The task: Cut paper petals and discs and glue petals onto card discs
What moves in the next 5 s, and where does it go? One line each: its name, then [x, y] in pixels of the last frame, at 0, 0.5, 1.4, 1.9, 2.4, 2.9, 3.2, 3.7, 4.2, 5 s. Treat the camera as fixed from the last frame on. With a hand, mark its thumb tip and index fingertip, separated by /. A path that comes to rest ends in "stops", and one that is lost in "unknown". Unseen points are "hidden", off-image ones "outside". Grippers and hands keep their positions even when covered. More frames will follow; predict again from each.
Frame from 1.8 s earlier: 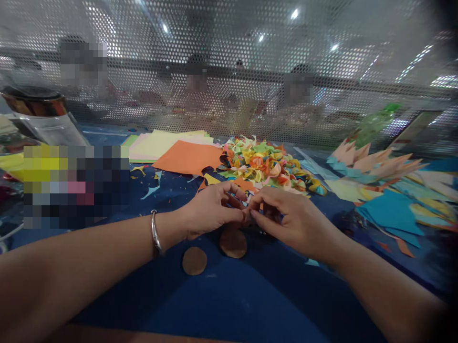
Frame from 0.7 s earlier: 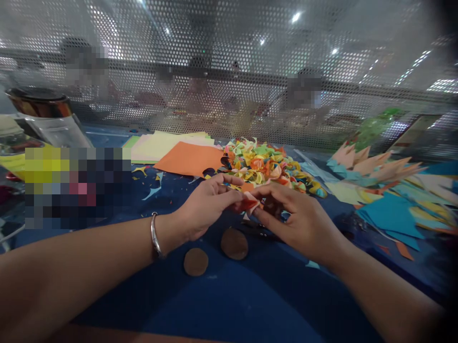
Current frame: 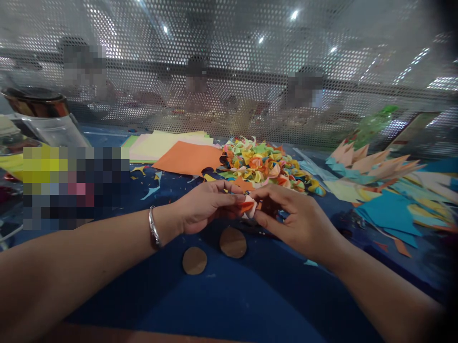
left hand: [252, 200]/[240, 195] [251, 198]/[241, 194] [240, 201]/[249, 205] [238, 202]/[247, 207] [239, 200]/[248, 204] [238, 201]/[247, 202] [238, 202]/[247, 204] [239, 203]/[244, 203] [240, 207]/[248, 203] [239, 208]/[241, 211]
right hand: [252, 209]/[246, 208] [252, 209]/[248, 213] [257, 206]/[252, 212] [258, 205]/[253, 210] [258, 203]/[253, 209] [258, 203]/[257, 211] [260, 205]/[257, 212] [257, 205]/[257, 211] [258, 206]/[257, 212] [252, 207]/[252, 210]

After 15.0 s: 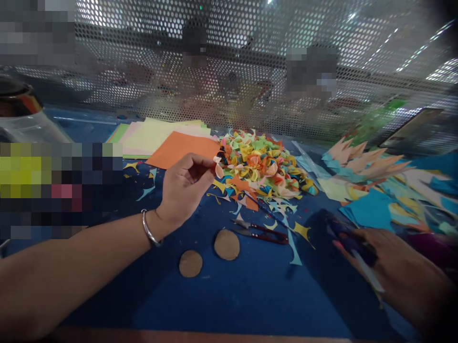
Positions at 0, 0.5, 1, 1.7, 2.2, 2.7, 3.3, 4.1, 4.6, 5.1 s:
orange and peach folded paper petal piece: [218, 169] [221, 173] [219, 174] [218, 173] [218, 175] [232, 191] [239, 197] [234, 190] [232, 188] [231, 187]
left hand: [216, 173]/[213, 168] [216, 177]/[216, 173] [215, 176]/[215, 173] [213, 175]/[215, 173] [213, 176]/[215, 174] [234, 190]/[229, 190] [237, 198]/[235, 196] [230, 194]/[231, 191] [225, 193]/[225, 189] [226, 191]/[224, 188]

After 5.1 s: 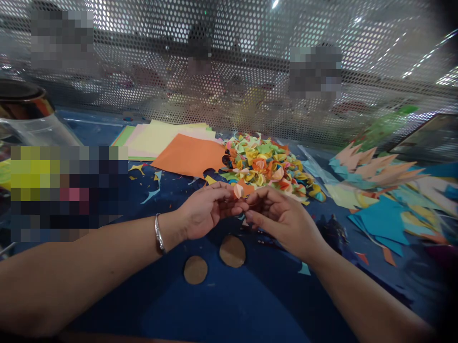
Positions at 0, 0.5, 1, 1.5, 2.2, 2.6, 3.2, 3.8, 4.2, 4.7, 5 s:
orange and peach folded paper petal piece: [238, 191] [241, 196] [242, 201] [243, 208] stops
left hand: [233, 196]/[231, 192] [242, 199]/[233, 195] [242, 202]/[235, 199] [247, 208]/[240, 203] [244, 215]/[241, 208] [244, 213]/[239, 205] [250, 207]/[238, 202] [250, 206]/[239, 202] [244, 212]/[238, 204] [239, 212]/[237, 207] [239, 213]/[237, 207]
right hand: [245, 211]/[247, 207] [249, 208]/[250, 207] [253, 208]/[254, 209] [257, 208]/[258, 210] [254, 211]/[256, 213] [254, 211]/[254, 209] [251, 216]/[252, 207] [252, 211]/[253, 210] stops

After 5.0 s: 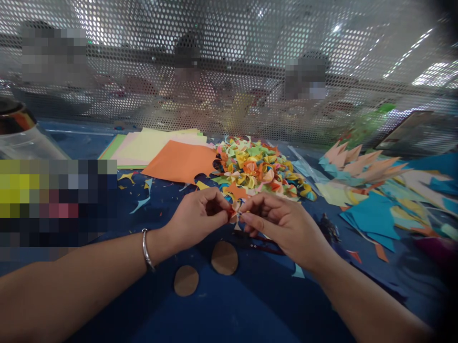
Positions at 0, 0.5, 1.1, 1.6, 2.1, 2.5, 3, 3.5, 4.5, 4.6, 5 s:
orange and peach folded paper petal piece: [234, 215] [235, 215] [235, 214] [234, 206] [223, 192] [219, 186] [222, 195] [238, 175] hidden hidden hidden
small peach paper petal: hidden hidden [240, 207] [242, 208] [240, 210] [249, 200] [286, 186] [271, 186] hidden hidden hidden
left hand: [228, 219]/[227, 213] [229, 218]/[227, 214] [231, 220]/[227, 213] [231, 211]/[224, 206] [225, 196]/[218, 195] [222, 189]/[212, 188] [223, 199]/[216, 199] [237, 182]/[234, 179] [239, 274]/[235, 249] [234, 284]/[239, 254] [200, 188]/[203, 177]
right hand: [241, 216]/[240, 214] [240, 215]/[240, 214] [241, 216]/[239, 210] [246, 212]/[244, 209] [241, 214]/[240, 211] [254, 203]/[254, 205] [290, 184]/[292, 188] [271, 190]/[274, 194] [264, 219]/[271, 223] [260, 227]/[267, 231] [256, 242]/[267, 244]

